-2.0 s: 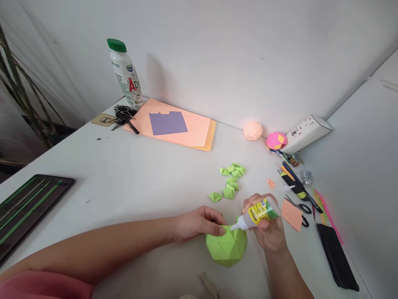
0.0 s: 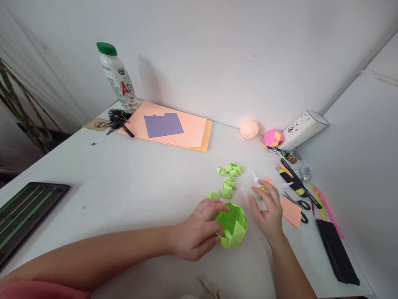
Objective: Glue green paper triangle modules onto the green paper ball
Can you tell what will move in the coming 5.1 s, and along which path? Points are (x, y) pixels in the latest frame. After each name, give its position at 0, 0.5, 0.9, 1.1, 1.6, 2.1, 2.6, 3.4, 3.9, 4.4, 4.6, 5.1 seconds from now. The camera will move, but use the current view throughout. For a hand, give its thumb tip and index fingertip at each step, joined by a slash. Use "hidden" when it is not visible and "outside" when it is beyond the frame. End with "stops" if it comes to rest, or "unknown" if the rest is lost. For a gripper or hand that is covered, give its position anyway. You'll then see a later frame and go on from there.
green paper ball: (231, 226) (230, 234) (227, 235) (226, 234) (225, 233) (223, 230) (223, 231) (222, 230) (229, 215) (230, 213) (229, 212) (227, 211)
left hand: (216, 240)/(222, 238) (212, 247)/(223, 245) (213, 244)/(221, 243) (213, 241)/(220, 242) (212, 240)/(219, 239) (209, 241)/(218, 239) (211, 239)/(218, 240) (219, 240)/(225, 211) (221, 236)/(224, 198) (221, 220)/(224, 194) (221, 216)/(228, 199) (218, 209)/(229, 197)
right hand: (250, 199)/(250, 192) (231, 241)/(225, 234) (229, 240)/(225, 240) (231, 237)/(228, 242) (231, 236)/(228, 240) (230, 236)/(227, 236) (228, 234)/(225, 234) (231, 230)/(231, 228) (242, 213)/(240, 212) (241, 220)/(244, 222) (240, 220)/(239, 223) (245, 221)/(236, 212)

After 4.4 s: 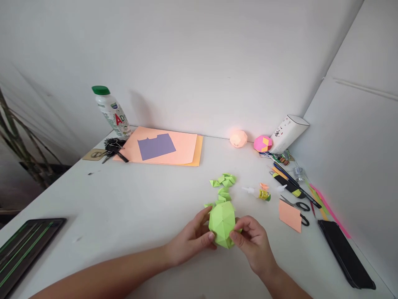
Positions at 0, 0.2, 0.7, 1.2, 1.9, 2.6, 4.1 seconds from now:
green paper ball: (222, 224) (221, 224) (218, 222) (212, 226) (211, 229) (215, 229) (216, 240)
left hand: (213, 233)/(216, 206) (212, 229)/(220, 210) (209, 222)/(221, 208) (198, 200)/(225, 218) (198, 204)/(224, 252) (202, 207)/(228, 222) (214, 277)/(217, 216)
right hand: (232, 230)/(237, 232) (231, 231)/(232, 233) (236, 231)/(228, 223) (252, 239)/(247, 235) (227, 249)/(221, 231) (226, 240)/(225, 242) (241, 236)/(230, 229)

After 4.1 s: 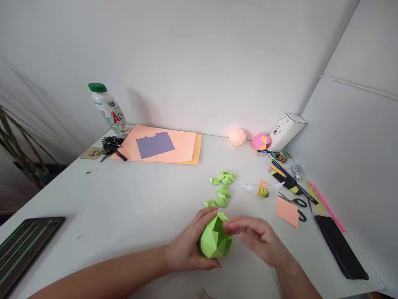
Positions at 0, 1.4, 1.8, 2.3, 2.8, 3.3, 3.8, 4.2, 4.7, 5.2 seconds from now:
small glue bottle with yellow label: (259, 191) (247, 228) (245, 230) (245, 238) (244, 240) (244, 245) (246, 227) (241, 216) (237, 216) (238, 219)
right hand: (241, 231)/(230, 225) (262, 240)/(251, 217) (258, 246)/(250, 219) (253, 263)/(250, 227) (252, 266)/(250, 229) (252, 275)/(248, 233) (263, 235)/(250, 215) (257, 209)/(243, 207) (251, 204)/(238, 203) (251, 203)/(237, 204)

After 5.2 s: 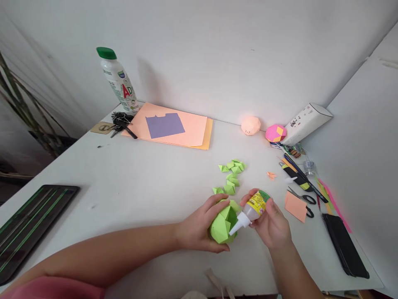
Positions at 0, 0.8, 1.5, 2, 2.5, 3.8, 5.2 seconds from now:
small glue bottle with yellow label: (252, 209) (276, 192) (271, 185) stops
green paper triangle module: (230, 190) (230, 190) (230, 190) (229, 188) (234, 187) (234, 210) (233, 216)
left hand: (226, 252)/(231, 201) (224, 251)/(229, 200) (226, 242)/(228, 196) (226, 242)/(228, 198) (224, 251)/(230, 200) (225, 246)/(227, 194) (225, 244)/(228, 195)
right hand: (268, 196)/(252, 194) (282, 193)/(281, 192) (241, 191)/(238, 191) (229, 190)/(230, 188) (237, 189)/(238, 191) (241, 209)/(239, 213) (238, 215)/(238, 216)

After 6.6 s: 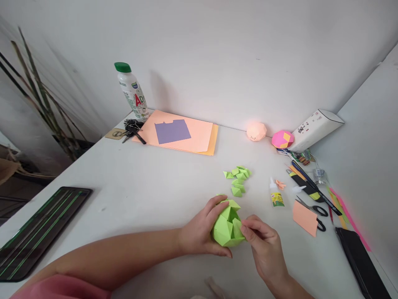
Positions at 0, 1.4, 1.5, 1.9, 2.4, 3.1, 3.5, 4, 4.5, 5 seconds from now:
green paper ball: (228, 225) (229, 227) (229, 227) (229, 227) (229, 228) (229, 229) (230, 230) (230, 231) stops
green paper triangle module: (237, 228) (237, 230) (236, 230) (237, 231) (237, 231) (234, 234) (235, 235) (235, 240) (235, 242) hidden
left hand: (229, 265)/(232, 202) (230, 262)/(233, 209) (230, 263)/(234, 209) (230, 263)/(233, 209) (230, 264)/(234, 210) (230, 264)/(235, 212) (230, 265)/(236, 213) (231, 264)/(237, 215) (230, 264)/(238, 216) (231, 267)/(238, 218)
right hand: (243, 227)/(242, 228) (242, 228)/(241, 230) (242, 229)/(241, 231) (242, 229)/(241, 230) (242, 229)/(241, 230) (240, 231)/(239, 232) (239, 233)/(238, 234) (240, 236)/(237, 238) (239, 238)/(237, 240) (234, 238)/(235, 239)

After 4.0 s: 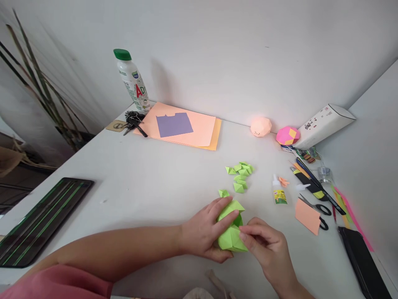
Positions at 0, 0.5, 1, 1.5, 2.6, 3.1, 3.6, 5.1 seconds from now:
green paper ball: (231, 228) (231, 227) (231, 230) (231, 228) (237, 214) (237, 215) (239, 216) (234, 226)
left hand: (231, 260)/(239, 212) (231, 259)/(240, 213) (231, 262)/(241, 215) (231, 261)/(236, 209) (224, 229)/(232, 198) (229, 232)/(239, 208) (230, 236)/(239, 209) (222, 222)/(235, 208)
right hand: (241, 233)/(238, 235) (240, 235)/(238, 237) (235, 234)/(237, 235) (236, 233)/(241, 236) (242, 220)/(243, 216) (238, 222)/(243, 226) (236, 223)/(241, 228) (277, 196)/(284, 186)

